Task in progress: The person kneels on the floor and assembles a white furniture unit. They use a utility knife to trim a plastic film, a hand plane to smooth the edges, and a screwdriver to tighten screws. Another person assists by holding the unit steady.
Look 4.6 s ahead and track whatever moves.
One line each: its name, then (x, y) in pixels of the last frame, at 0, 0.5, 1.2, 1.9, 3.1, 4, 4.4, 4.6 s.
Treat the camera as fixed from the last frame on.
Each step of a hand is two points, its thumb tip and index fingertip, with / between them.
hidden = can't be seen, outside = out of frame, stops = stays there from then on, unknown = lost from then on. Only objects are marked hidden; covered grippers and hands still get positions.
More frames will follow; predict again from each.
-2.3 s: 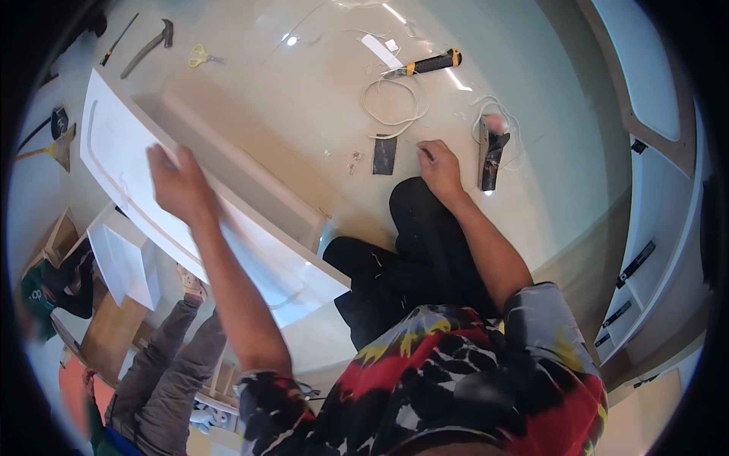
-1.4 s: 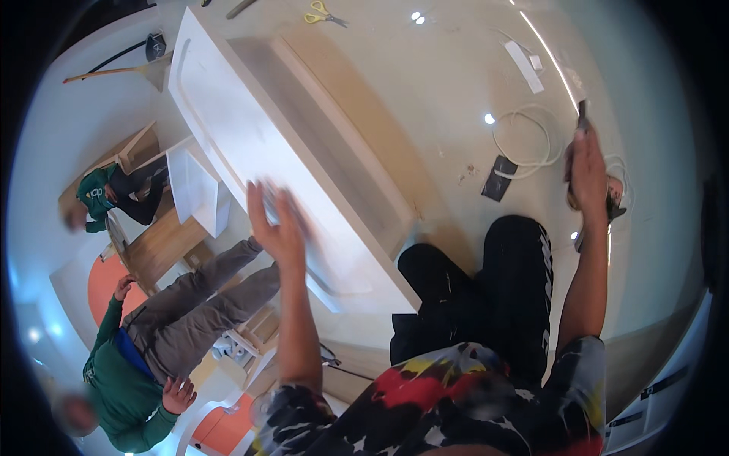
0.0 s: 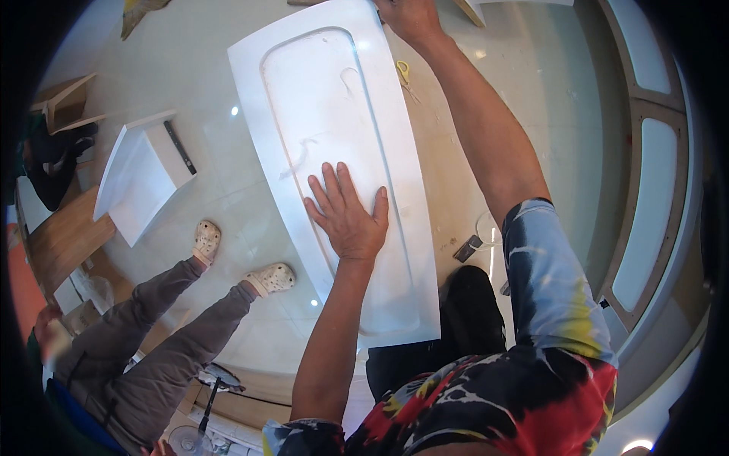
black and yellow utility knife: hidden (453, 164) (449, 137) (435, 130) hidden hidden hidden hidden
right hand: outside (416, 154)/(409, 145) (415, 136)/(406, 127) (410, 120)/(410, 115) (373, 5)/(376, 6) (433, 193)/(425, 186) (400, 7)/(407, 5) (429, 134)/(432, 131)

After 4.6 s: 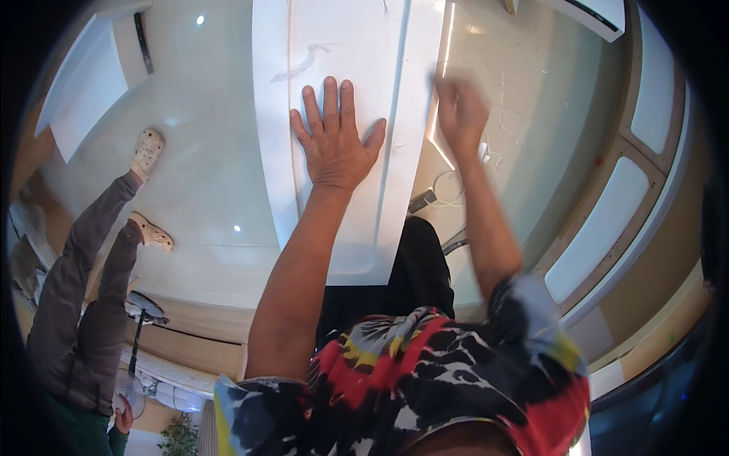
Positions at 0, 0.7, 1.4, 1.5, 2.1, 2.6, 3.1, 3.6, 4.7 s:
white wooden drawer: (345, 97) (344, 127) (346, 174) (338, 182) (334, 208) (342, 226) (346, 181) (373, 176) (380, 188)
black and yellow utility knife: hidden hidden hidden hidden (394, 284) (388, 267) (386, 255) (447, 240) (458, 239)
left hand: (380, 124)/(348, 86) (382, 118)/(349, 80) (365, 96)/(332, 62) (348, 145)/(325, 119) (312, 245)/(316, 219) (285, 267)/(285, 243) (295, 224)/(286, 209) (366, 255)/(353, 242) (368, 260)/(363, 244)
right hand: (438, 85)/(441, 84) (434, 130)/(435, 127) (390, 264)/(388, 263) (385, 284)/(383, 283) (403, 269)/(401, 264) (389, 257)/(393, 239) (389, 243)/(402, 227) (456, 229)/(460, 217) (466, 228)/(472, 216)

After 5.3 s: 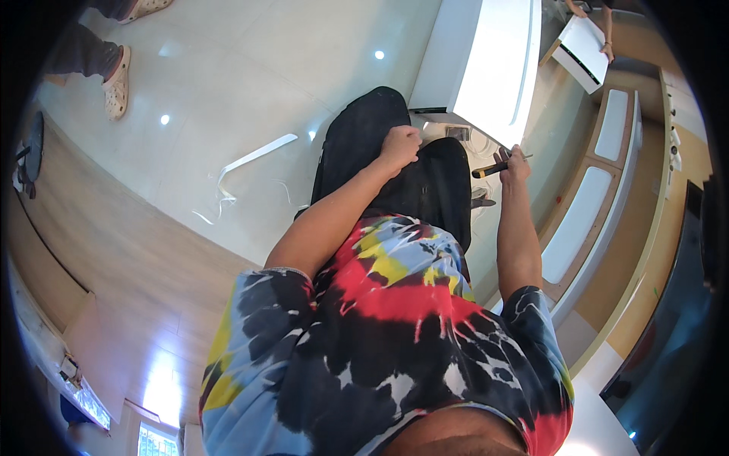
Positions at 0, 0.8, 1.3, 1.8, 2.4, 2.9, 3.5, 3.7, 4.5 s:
white wooden drawer: (484, 57) (471, 81) (484, 58) (412, 22) (361, 30) (379, 33) (419, 38) (482, 52) (477, 63)
black and yellow utility knife: (497, 168) (467, 147) (464, 149) (429, 181) (433, 188) (431, 186) (479, 161) (498, 165) (458, 180)
left hand: (416, 137)/(416, 132) (448, 73)/(424, 46) (429, 45)/(402, 27) (350, 34)/(343, 47) (301, 76)/(303, 81) (333, 76)/(326, 71) (377, 52)/(363, 61) (416, 58)/(390, 56) (430, 73)/(420, 83)
right hand: (514, 144)/(512, 146) (492, 130)/(493, 128) (486, 131)/(482, 126) (449, 157)/(437, 151) (448, 164)/(435, 161) (448, 162)/(433, 159) (475, 145)/(485, 140) (497, 149)/(500, 152) (490, 161)/(473, 158)

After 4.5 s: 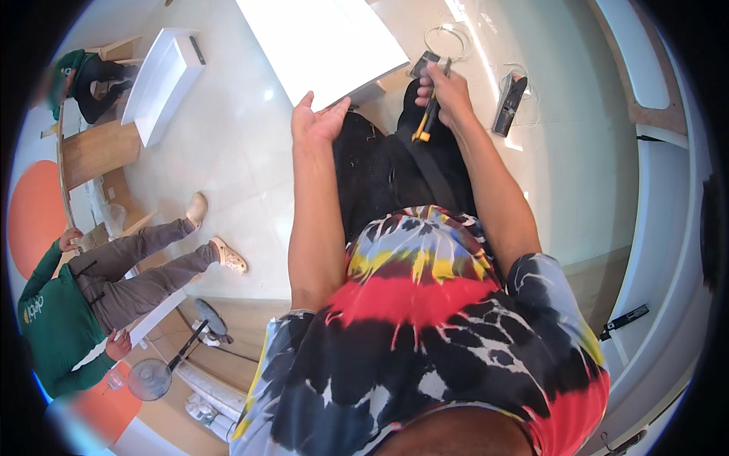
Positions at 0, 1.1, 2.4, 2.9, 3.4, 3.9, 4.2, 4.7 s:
white wooden drawer: (321, 40) (296, 67) (262, 82) (266, 79) (267, 75) (266, 75) (267, 74) (300, 34)
black and yellow utility knife: (432, 106) (403, 127) (290, 111) (292, 109) (295, 107) (290, 105) (295, 107) (396, 17)
left hand: (311, 93)/(330, 93) (264, 131)/(281, 122) (271, 108)/(283, 103) (278, 104)/(293, 104) (281, 101)/(295, 102) (279, 100)/(293, 101) (279, 100)/(293, 100) (308, 89)/(307, 102)
right hand: (427, 63)/(421, 76) (371, 93)/(385, 96) (285, 120)/(290, 113) (289, 117)/(295, 110) (291, 114)/(297, 108) (288, 112)/(293, 105) (293, 114)/(298, 107) (350, 5)/outside

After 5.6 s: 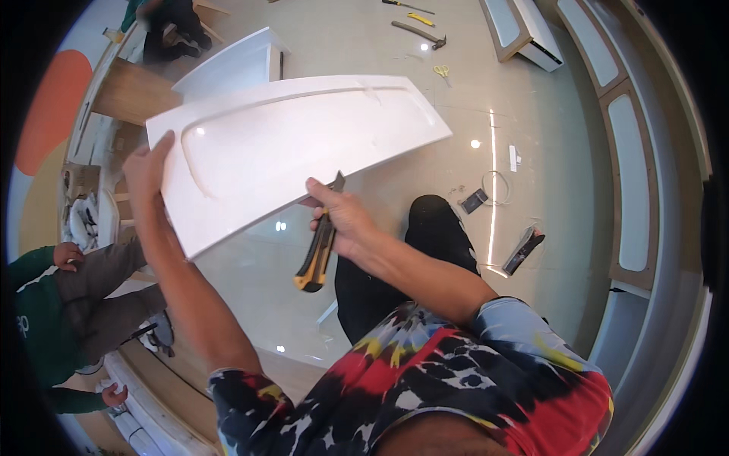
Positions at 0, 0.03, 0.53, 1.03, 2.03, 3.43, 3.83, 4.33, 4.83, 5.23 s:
white wooden drawer: (290, 146) (289, 146) (307, 97) (329, 82) (392, 78) (299, 119) (319, 92) stops
black and yellow utility knife: (321, 237) (312, 241) (319, 223) (374, 216) (468, 247) (486, 220) (486, 220) (486, 220) hidden hidden
metal hand plane: (523, 251) (523, 251) (523, 251) (523, 251) (523, 251) (511, 223) (450, 239) (381, 292) (314, 323) (357, 269)
left hand: (174, 141)/(171, 151) (169, 131)/(164, 142) (246, 7)/(235, 2) outside (306, 5)/outside (149, 81)/(146, 77) (428, 246)/(422, 170) (364, 295)/(345, 242) (294, 313)/(279, 279) (367, 292)/(330, 245)
right hand: (313, 176)/(315, 190) (305, 179)/(306, 193) (332, 148)/(326, 157) (387, 147)/(374, 156) (475, 219)/(469, 226) (523, 236)/(506, 230) (444, 284)/(483, 236) (412, 319)/(421, 314) (408, 317)/(413, 309) (360, 313)/(379, 251)

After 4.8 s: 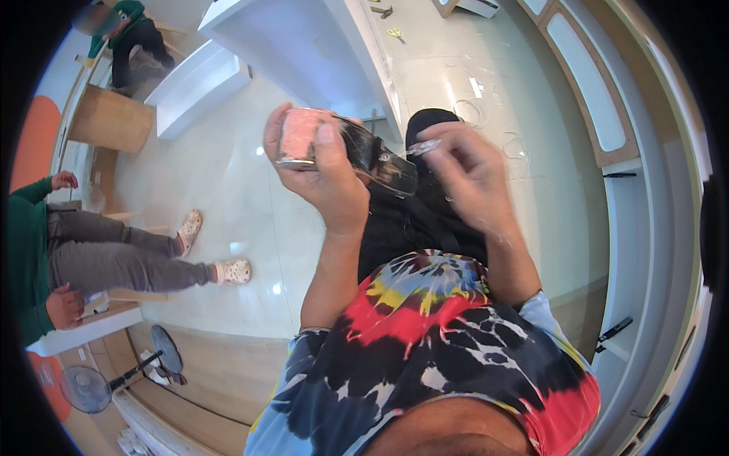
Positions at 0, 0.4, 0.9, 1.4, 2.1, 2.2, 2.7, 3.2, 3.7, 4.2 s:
white wooden drawer: (313, 57) (313, 57) (313, 57) (301, 61) (340, 35) (341, 35) (338, 38) (343, 35) (341, 31) (337, 37)
metal hand plane: (347, 150) (375, 126) (444, 108) (452, 106) outside outside outside outside outside outside
left hand: (328, 128)/(307, 111) (396, 90)/(354, 61) outside outside outside stops
right hand: (437, 154)/(439, 144) (388, 174)/(389, 118) (423, 106)/(412, 110) (437, 80)/(438, 97) outside outside outside outside outside outside

